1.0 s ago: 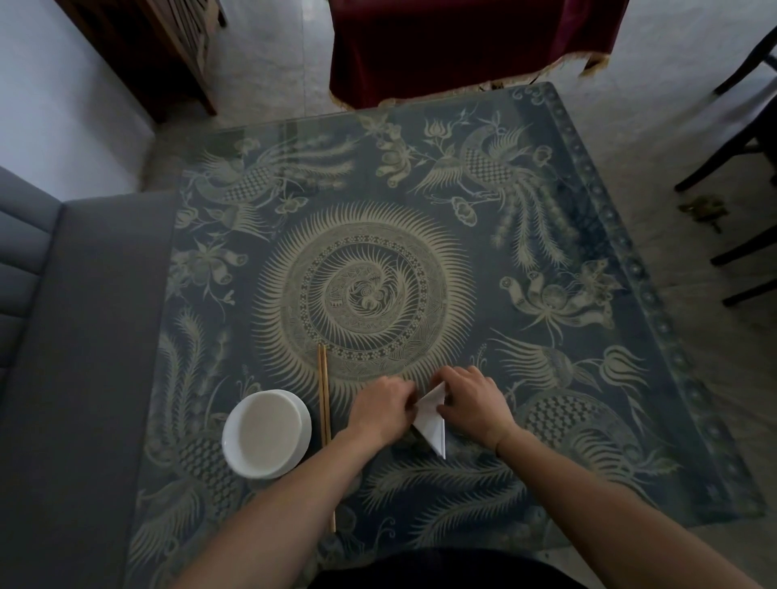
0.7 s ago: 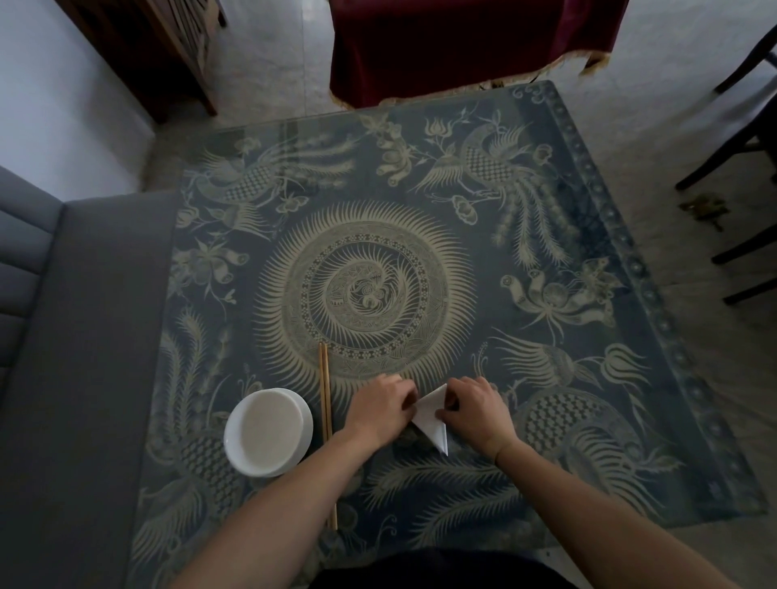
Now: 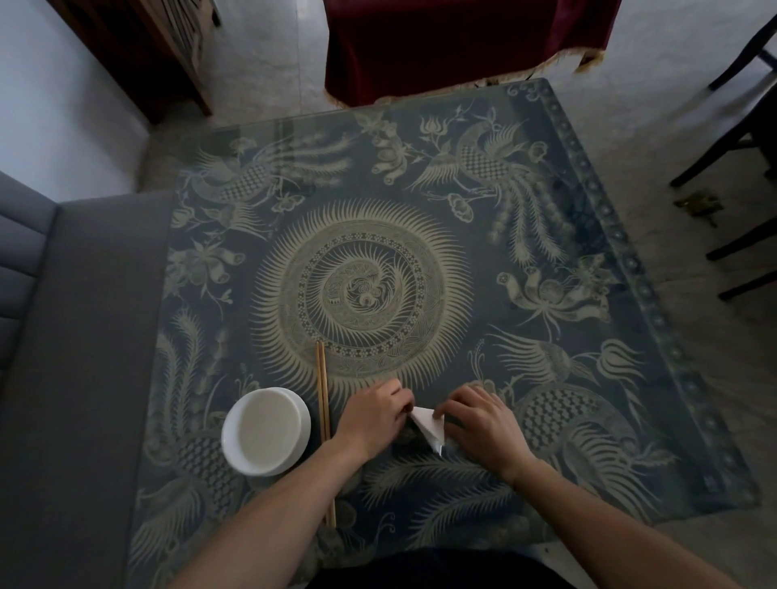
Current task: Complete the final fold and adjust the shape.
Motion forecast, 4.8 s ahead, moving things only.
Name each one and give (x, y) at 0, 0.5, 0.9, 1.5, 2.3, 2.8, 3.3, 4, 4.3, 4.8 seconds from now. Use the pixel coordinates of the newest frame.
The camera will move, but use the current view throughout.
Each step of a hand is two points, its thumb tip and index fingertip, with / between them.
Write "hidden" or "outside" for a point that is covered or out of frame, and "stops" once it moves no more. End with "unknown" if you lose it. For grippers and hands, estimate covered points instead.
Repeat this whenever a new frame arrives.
left hand: (406, 410)/(408, 406) (411, 412)/(406, 409) (415, 451)/(429, 427) (415, 475)/(428, 428) (405, 480)/(430, 430) (400, 480)/(428, 433) (418, 471)/(433, 418) (419, 484)/(442, 429) (404, 479)/(429, 430) (404, 488)/(426, 425)
right hand: (446, 429)/(441, 420) (441, 443)/(440, 426) (439, 449)/(442, 425) (445, 458)/(440, 426) (465, 492)/(443, 435) (470, 491)/(434, 446) (455, 466)/(451, 416) (443, 453)/(447, 410) (442, 458)/(446, 409) (440, 477)/(445, 417)

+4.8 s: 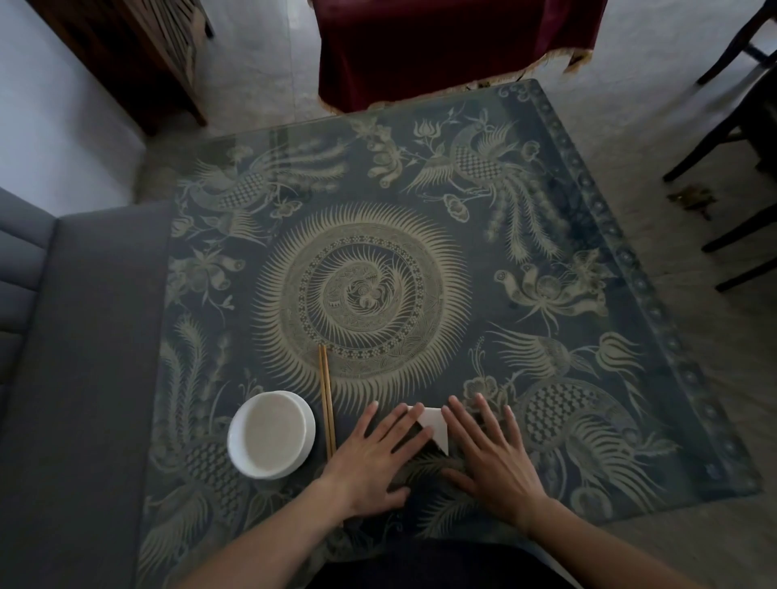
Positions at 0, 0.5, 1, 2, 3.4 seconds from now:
white folded paper napkin: (435, 424) (435, 424) (435, 424) (430, 429) (365, 419)
left hand: (410, 486)/(429, 423) (416, 489)/(438, 431) (410, 485)/(436, 426) (415, 459)/(425, 413) (360, 436)/(357, 435)
right hand: (445, 474)/(448, 414) (468, 499)/(446, 451) (457, 454)/(447, 423) (437, 417)/(436, 416) (379, 425)/(380, 417)

